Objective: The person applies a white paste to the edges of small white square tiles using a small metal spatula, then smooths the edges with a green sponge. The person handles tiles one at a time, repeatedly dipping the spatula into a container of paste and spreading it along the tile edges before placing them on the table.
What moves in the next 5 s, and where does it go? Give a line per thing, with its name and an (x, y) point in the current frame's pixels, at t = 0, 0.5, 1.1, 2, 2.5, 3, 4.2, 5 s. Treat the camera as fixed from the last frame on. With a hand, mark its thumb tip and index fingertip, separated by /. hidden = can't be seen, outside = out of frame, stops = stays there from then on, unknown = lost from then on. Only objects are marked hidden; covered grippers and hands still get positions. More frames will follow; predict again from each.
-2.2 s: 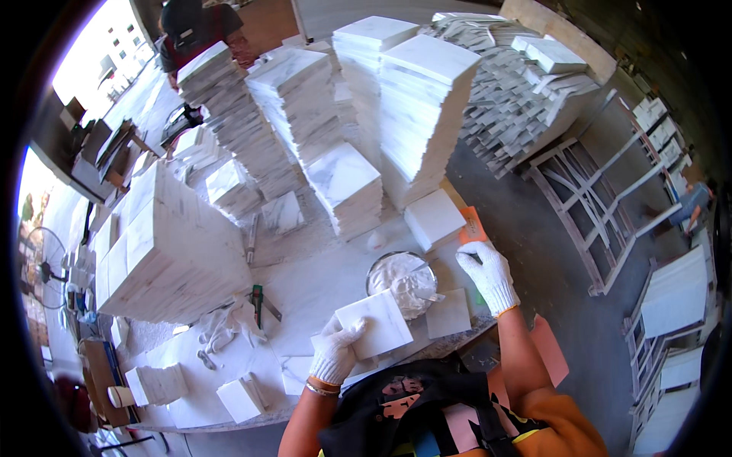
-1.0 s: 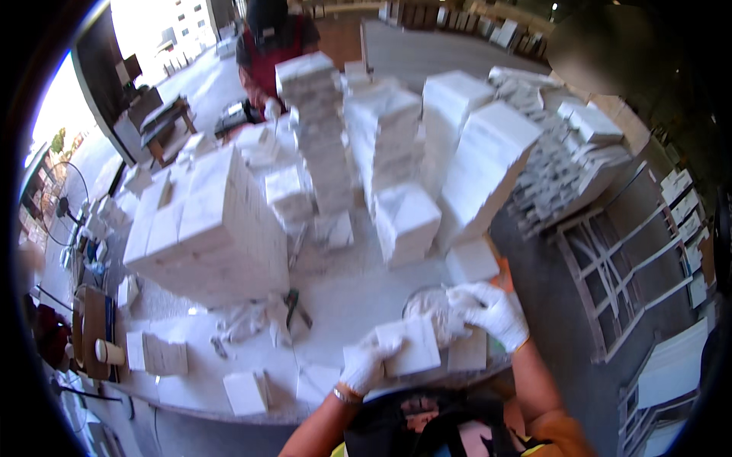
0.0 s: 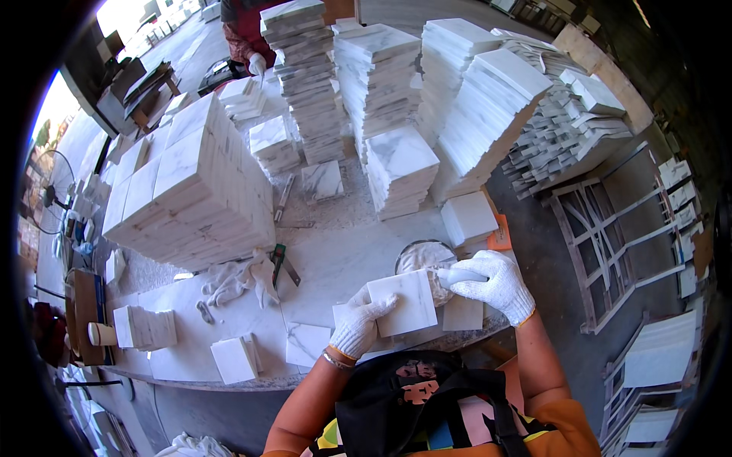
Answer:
white square marble tile: (403, 303) (403, 304) (404, 302) (407, 296) (407, 300) (400, 298) (394, 298) (371, 312)
flat metal scraper blade: hidden hidden hidden hidden hidden hidden (453, 277) (393, 306)
small white plastic glue bottle: (455, 275) (455, 275) (457, 270) hidden hidden (415, 225) stops
left hand: (392, 298)/(392, 286) (392, 298)/(391, 285) (394, 297)/(394, 284) (397, 288)/(402, 279) (397, 294)/(395, 283) (396, 287)/(395, 279) (399, 290)/(393, 265) (382, 339)/(353, 289)
right hand: (458, 287)/(450, 271) (457, 286)/(452, 270) (461, 283)/(457, 263) (425, 231)/(417, 224) (461, 241)/(461, 234) (449, 284)/(450, 276) (466, 290)/(467, 272) (412, 309)/(405, 297)

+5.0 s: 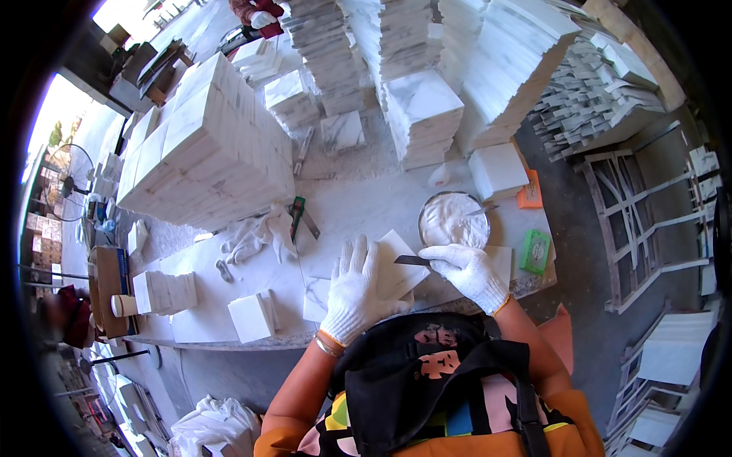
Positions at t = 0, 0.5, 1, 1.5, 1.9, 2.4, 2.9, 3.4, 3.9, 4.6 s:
white square marble tile: (391, 266) (392, 267) (391, 264) (392, 264) (392, 265) (392, 263) (402, 264) (399, 276) (400, 279) (397, 273)
flat metal scraper blade: (414, 260) (420, 261) (412, 258) (409, 255) (410, 260) (400, 291) (443, 256) (393, 271) (390, 272) (400, 291)
left hand: (402, 297)/(373, 242) (405, 302)/(372, 244) (405, 300)/(371, 243) (409, 303)/(371, 242) (406, 302)/(372, 243) (406, 301)/(372, 242) (421, 292)/(382, 223) (419, 301)/(373, 233) (419, 301)/(377, 238) (419, 300)/(377, 242)
right hand: (435, 265)/(428, 252) (441, 275)/(432, 259) (424, 283)/(415, 263) (436, 262)/(423, 250) (434, 271)/(421, 258) (429, 293)/(418, 278) (454, 266)/(449, 265) (420, 276)/(412, 256) (415, 279)/(405, 261) (426, 299)/(416, 279)

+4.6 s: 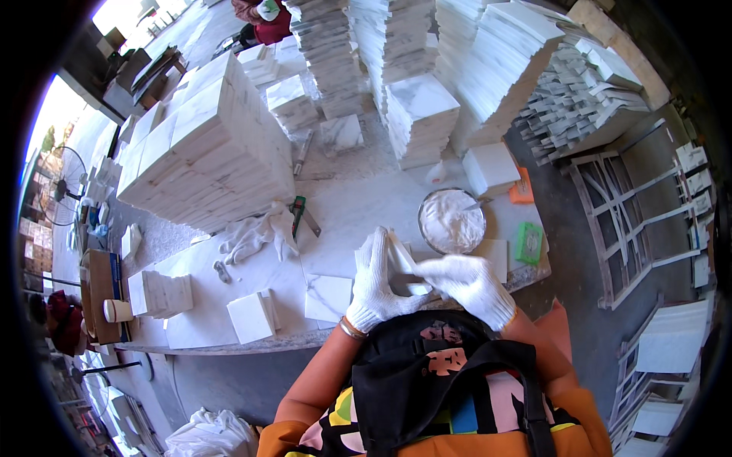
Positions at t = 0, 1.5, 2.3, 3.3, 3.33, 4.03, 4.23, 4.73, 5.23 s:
white square marble tile: (403, 264) (391, 277) (384, 281) (386, 271) (388, 270) (395, 280) (389, 276) (390, 282) (385, 276)
flat metal scraper blade: (407, 279) (404, 274) (400, 277) (416, 265) (425, 260) (415, 263) (431, 281) (418, 259) (448, 260)
left hand: (424, 291)/(384, 233) (401, 285)/(379, 265) (401, 291)/(379, 269) (397, 277)/(378, 260) (395, 274)/(378, 259) (392, 262)/(385, 247) (385, 258)/(380, 243) (385, 258)/(383, 245) (377, 253)/(376, 242)
right hand: (433, 286)/(423, 267) (434, 297)/(422, 271) (428, 294)/(421, 270) (432, 291)/(429, 265) (441, 286)/(440, 258) (443, 271)/(432, 255) (459, 281)/(447, 265) (447, 260)/(435, 244) (472, 267)/(464, 249)

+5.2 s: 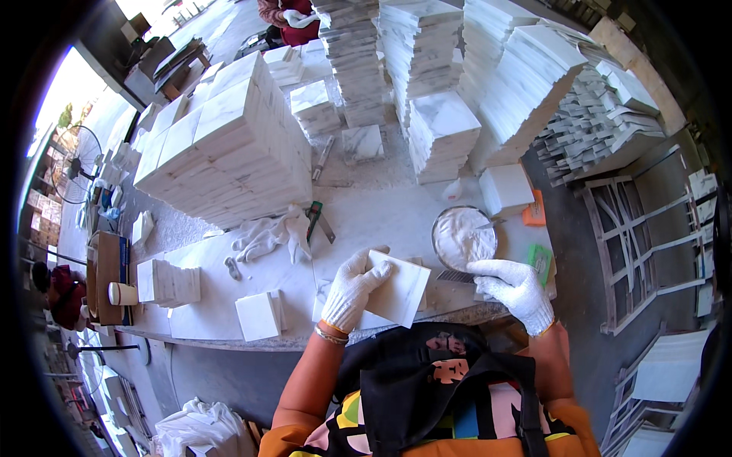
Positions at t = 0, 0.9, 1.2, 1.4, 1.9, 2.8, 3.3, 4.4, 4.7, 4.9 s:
white square marble tile: (393, 288) (396, 299) (398, 280) stops
flat metal scraper blade: (456, 276) (398, 325) (396, 303) (398, 303) (405, 303) (408, 284) (411, 283) (414, 284) (413, 292) (410, 286)
left hand: (387, 265)/(388, 254) (394, 265)/(415, 267) (383, 308)/(387, 271) (378, 288)/(389, 269) (378, 282)/(391, 261) (399, 289)/(399, 272) stops
right hand: (478, 284)/(472, 267) (419, 309)/(409, 300) (419, 296)/(409, 289) (426, 295)/(415, 287) (425, 298)/(418, 289) (431, 275)/(414, 268) (439, 275)/(421, 268) (437, 276)/(419, 270) (440, 281)/(420, 275) (441, 280)/(422, 271)

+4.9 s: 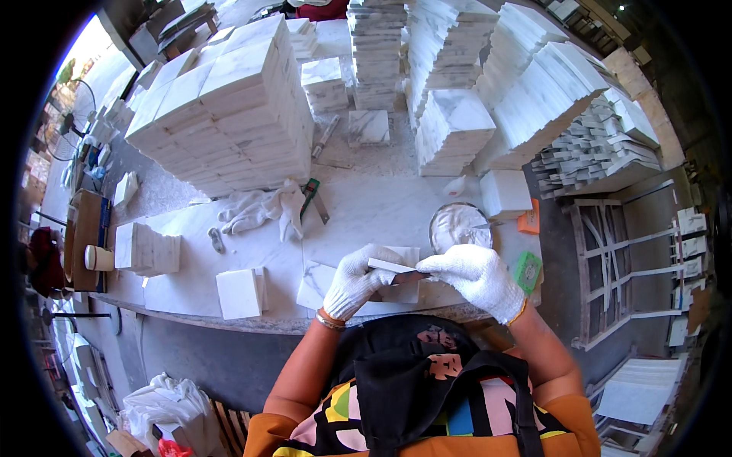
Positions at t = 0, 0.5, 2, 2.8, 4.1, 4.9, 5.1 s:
flat metal scraper blade: (409, 276) (411, 258) (409, 261) hidden (526, 84) (473, 146) (489, 176)
left hand: (398, 277)/(396, 263) (401, 279)/(397, 265) (400, 282)/(399, 266) (398, 263)/(396, 253) (392, 260)/(406, 240) (380, 250)/(393, 244) (381, 248)/(393, 243)
right hand: (442, 274)/(424, 262) (441, 275)/(430, 254) (428, 290)/(424, 267) (474, 277)/(478, 244) (534, 120)/(532, 88) (488, 168)/(482, 142) (502, 196)/(499, 169)

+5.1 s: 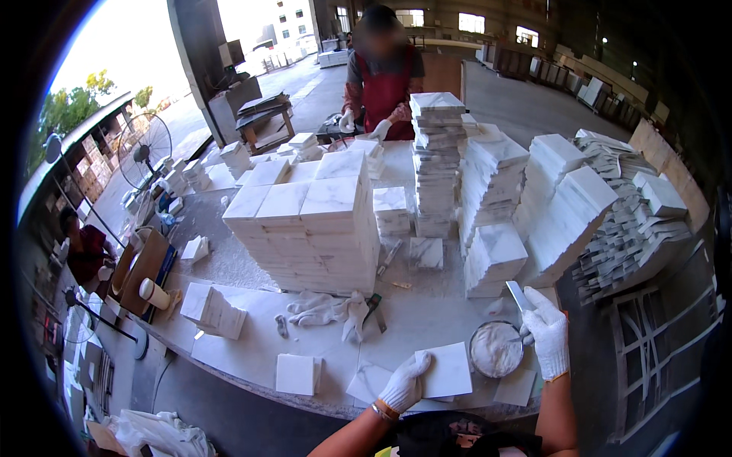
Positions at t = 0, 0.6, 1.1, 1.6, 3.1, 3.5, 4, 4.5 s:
white square marble tile: (444, 370) (442, 371) (441, 371) (457, 363) (459, 365) (465, 360) (437, 327) (435, 338)
flat metal scraper blade: (518, 297) (516, 335) hidden hidden hidden hidden hidden (474, 325)
left hand: (427, 355)/(437, 352) (422, 354)/(427, 352) (423, 353)/(431, 351) (439, 350)/(446, 347) (449, 374)/(450, 358) (427, 344)/(449, 346) (427, 319)/(442, 315) (422, 325)/(435, 319)
right hand: (527, 312)/(527, 290) (532, 354)/(532, 336) (507, 361)/(502, 350) (509, 347)/(521, 316) (472, 375)/(472, 362) (481, 362)/(482, 346) (453, 340)/(452, 303) (481, 315)/(475, 311)

